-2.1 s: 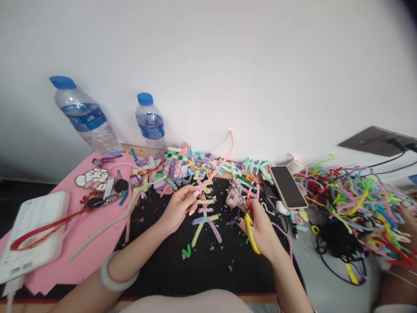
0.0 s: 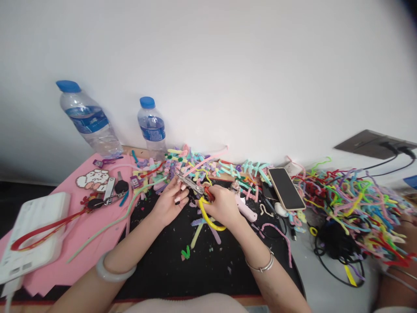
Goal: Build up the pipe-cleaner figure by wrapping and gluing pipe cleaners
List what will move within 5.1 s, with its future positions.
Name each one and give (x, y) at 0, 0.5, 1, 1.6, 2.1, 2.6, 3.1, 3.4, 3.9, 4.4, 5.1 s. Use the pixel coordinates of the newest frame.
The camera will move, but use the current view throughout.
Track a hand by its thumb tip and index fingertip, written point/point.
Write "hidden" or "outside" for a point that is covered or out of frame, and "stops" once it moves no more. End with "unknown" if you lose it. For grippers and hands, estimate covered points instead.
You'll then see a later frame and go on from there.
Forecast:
scissors with red and yellow handles: (203, 197) (202, 197) (202, 196) (240, 178) (241, 172) stops
short pink pipe cleaner piece: hidden hidden hidden (194, 190) (197, 195) (195, 191) (195, 191) (195, 191) (197, 194) (199, 195) (201, 198)
pink hot glue gun: (244, 206) (244, 206) (244, 206) (244, 206) (244, 206) (239, 203) (250, 198) (262, 203) (230, 213) stops
left hand: (186, 182)/(180, 184) (184, 181)/(179, 183) (184, 181)/(180, 182) (195, 187)/(194, 193) (200, 193)/(200, 199) (196, 188)/(197, 195) (196, 188)/(196, 194) (198, 189)/(198, 197) (201, 193)/(200, 200) (201, 195)/(201, 202) (202, 198)/(202, 205)
right hand: (200, 200)/(210, 202) (198, 200)/(210, 201) (200, 199)/(210, 201) (246, 184)/(243, 177) (252, 179)/(244, 167) (248, 202)/(246, 190) (248, 206)/(247, 201) (253, 208)/(259, 218) (230, 222)/(235, 226) stops

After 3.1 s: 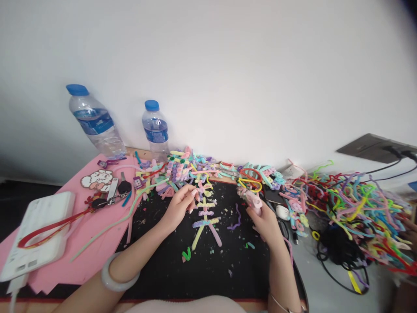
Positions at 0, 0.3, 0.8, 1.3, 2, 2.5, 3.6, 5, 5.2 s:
short pink pipe cleaner piece: (197, 192) (197, 193) (199, 195) (201, 196) (202, 199) (203, 203) (207, 206) stops
pink hot glue gun: (251, 200) (263, 205) (231, 215) (230, 214) (230, 214) (237, 212) (242, 202) stops
left hand: (198, 189)/(198, 196) (200, 191)/(199, 198) (203, 194)/(201, 202) (203, 197)/(202, 203) (204, 199)/(203, 207) (205, 202)/(205, 209) stops
right hand: (250, 208)/(249, 204) (255, 210)/(260, 221) (231, 224)/(237, 229) (230, 223)/(237, 230) (229, 222)/(238, 230) (237, 220)/(243, 228) (217, 207)/(210, 205) (215, 214)/(210, 215) (215, 213)/(210, 215)

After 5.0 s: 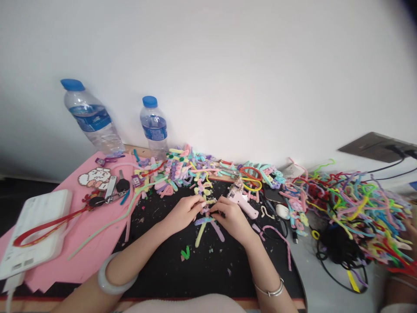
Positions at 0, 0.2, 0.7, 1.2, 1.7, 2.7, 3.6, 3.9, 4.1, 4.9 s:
long pink pipe cleaner: hidden hidden hidden hidden hidden hidden (236, 179) (247, 214) (248, 216) (252, 221)
short pink pipe cleaner piece: (207, 208) (206, 208) (205, 209) (205, 210) (209, 219) (209, 219) (209, 219) hidden hidden hidden
pastel pipe-cleaner figure: (207, 219) (206, 219) (206, 219) (206, 220) (206, 220) (208, 231) stops
left hand: (205, 203)/(205, 210) (205, 203)/(205, 210) (204, 204)/(205, 210) (204, 203)/(207, 207) (192, 191)/(194, 190) (192, 172)/(194, 171) (199, 198)/(202, 204) (208, 219)/(212, 224) (205, 216)/(211, 219) (204, 214)/(209, 216)
right hand: (214, 212)/(209, 214) (215, 212)/(209, 214) (211, 213)/(207, 216) (211, 213)/(206, 216) (219, 219)/(215, 220) (232, 211)/(230, 219) (221, 214)/(218, 208) (220, 211)/(225, 223) stops

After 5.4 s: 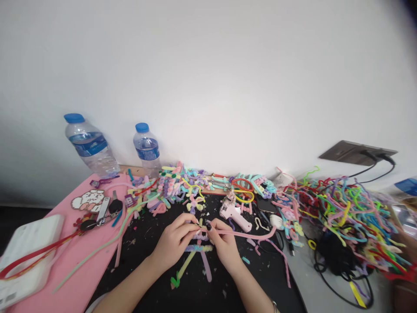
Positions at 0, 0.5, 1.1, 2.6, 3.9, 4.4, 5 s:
long pink pipe cleaner: (242, 235) (252, 250) (252, 241) (234, 264) (249, 276) (248, 251) (250, 261)
left hand: (194, 228)/(200, 232) (197, 226)/(198, 237) (197, 229)/(201, 236) (193, 231)/(192, 240) stops
right hand: (208, 225)/(211, 237) (207, 229)/(205, 238) (207, 229)/(205, 237) (201, 231)/(202, 241) (202, 231)/(204, 245) stops

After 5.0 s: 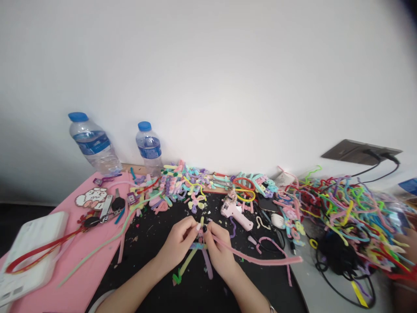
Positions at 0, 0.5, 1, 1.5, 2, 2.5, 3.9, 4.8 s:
long pink pipe cleaner: (251, 259) (252, 267) (249, 270) (235, 270) (250, 269) (249, 275) (251, 265) (252, 263)

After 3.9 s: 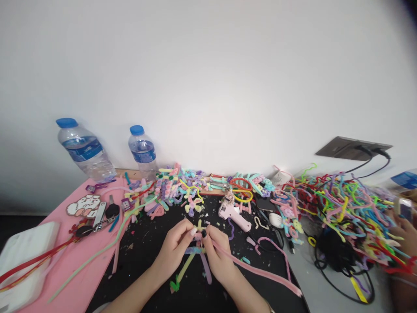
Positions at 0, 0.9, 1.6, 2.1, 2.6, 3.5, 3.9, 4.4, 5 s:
scissors with red and yellow handles: (235, 187) (235, 187) (235, 187) (235, 187) (235, 187) (235, 187) (235, 187) (234, 186) (248, 179)
long pink pipe cleaner: (250, 268) (250, 266) (250, 273) (248, 260) (248, 265) (242, 225) (231, 214) (212, 195) (200, 184)
left hand: (194, 228)/(191, 242) (194, 226)/(194, 242) (197, 230)/(191, 245) (195, 228)/(190, 243) (197, 230)/(192, 243) (200, 232)/(204, 239) (199, 235)/(202, 246) (189, 221)/(193, 229) (182, 215)/(185, 218)
right hand: (205, 232)/(207, 249) (206, 231)/(208, 248) (201, 236)/(204, 251) (205, 232)/(209, 248) (204, 233)/(206, 249) (207, 227)/(212, 238) (216, 230)/(215, 228) (243, 192)/(235, 186) (256, 186)/(253, 180)

